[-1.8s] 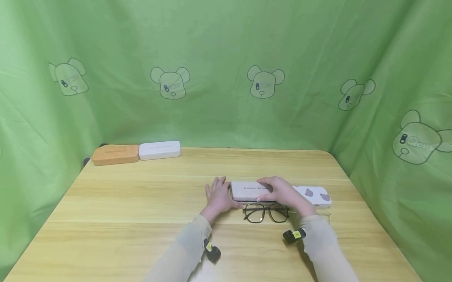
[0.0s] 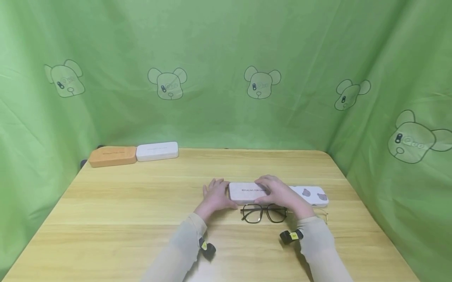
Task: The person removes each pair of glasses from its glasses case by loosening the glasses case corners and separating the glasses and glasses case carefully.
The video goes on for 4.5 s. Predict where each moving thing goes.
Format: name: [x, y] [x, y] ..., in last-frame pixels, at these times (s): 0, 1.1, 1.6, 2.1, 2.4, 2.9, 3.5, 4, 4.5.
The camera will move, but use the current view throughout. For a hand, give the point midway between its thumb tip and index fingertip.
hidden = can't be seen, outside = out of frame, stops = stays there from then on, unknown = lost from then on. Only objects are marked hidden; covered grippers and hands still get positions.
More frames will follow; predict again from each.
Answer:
left hand: [244, 193] [225, 172] [209, 163] [190, 160] [180, 157] [168, 151] [162, 150] stops
right hand: [266, 190] [266, 174] [249, 173] [230, 167] [218, 163] [201, 155] [191, 154] [189, 153] [185, 153]

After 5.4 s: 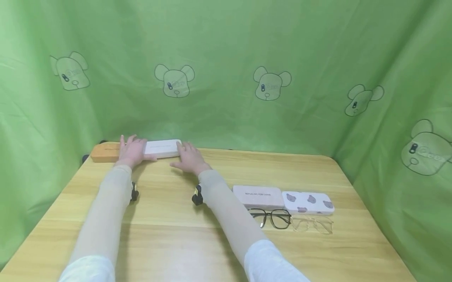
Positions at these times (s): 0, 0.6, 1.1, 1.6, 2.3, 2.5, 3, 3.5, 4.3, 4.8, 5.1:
white glasses case: [160, 149] [157, 148] [153, 148] [154, 147] [161, 150] [165, 151] [174, 157] [179, 164] [185, 175] [191, 180] [194, 183]
left hand: [164, 149] [159, 148] [157, 148] [156, 148] [163, 150] [166, 151] [175, 157] [179, 163] [185, 173] [192, 178] [195, 181]

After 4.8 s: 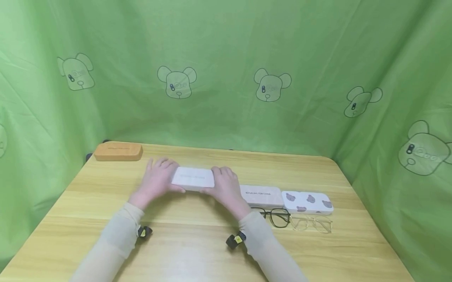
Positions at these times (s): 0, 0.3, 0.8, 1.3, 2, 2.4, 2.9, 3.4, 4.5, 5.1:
white glasses case: [192, 179] [195, 182] [201, 186] [205, 190] [209, 192] stops
left hand: [193, 177] [196, 180] [200, 185] [204, 189] [208, 192] [208, 193] [209, 189] [203, 184] [205, 192] [204, 192]
right hand: [218, 179] [220, 182] [224, 186] [228, 190] [231, 192] [232, 193] [229, 189] [221, 189] stops

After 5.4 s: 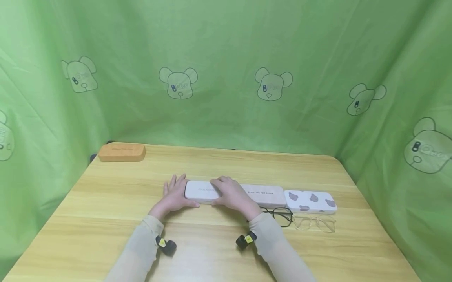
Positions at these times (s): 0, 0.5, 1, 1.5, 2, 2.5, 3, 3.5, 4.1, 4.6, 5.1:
right hand: [222, 191] [222, 189] [223, 185] [223, 184] [223, 183] [223, 183] [223, 181] [224, 177] [225, 174] [225, 172] [219, 178]

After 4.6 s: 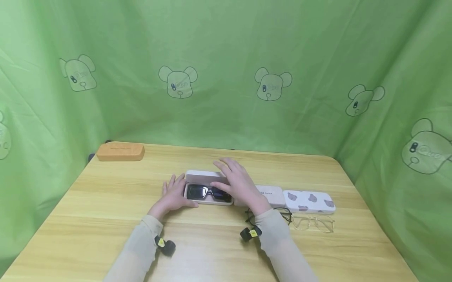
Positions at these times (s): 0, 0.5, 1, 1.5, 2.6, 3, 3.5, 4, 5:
right hand: [224, 172] [218, 178] [218, 186] [220, 189] stops

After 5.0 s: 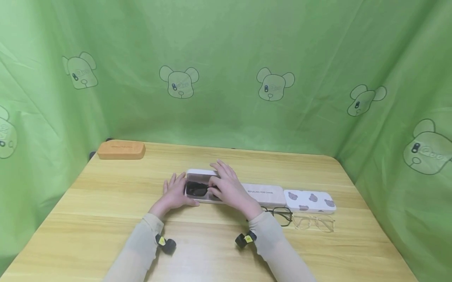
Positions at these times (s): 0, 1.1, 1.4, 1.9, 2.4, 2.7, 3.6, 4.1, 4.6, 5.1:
black sunglasses: [208, 189] [211, 190] [212, 194] [214, 203] [215, 209] [215, 212] [215, 214] [216, 212] stops
right hand: [221, 189] [224, 190] [225, 194] [228, 202] [228, 208] stops

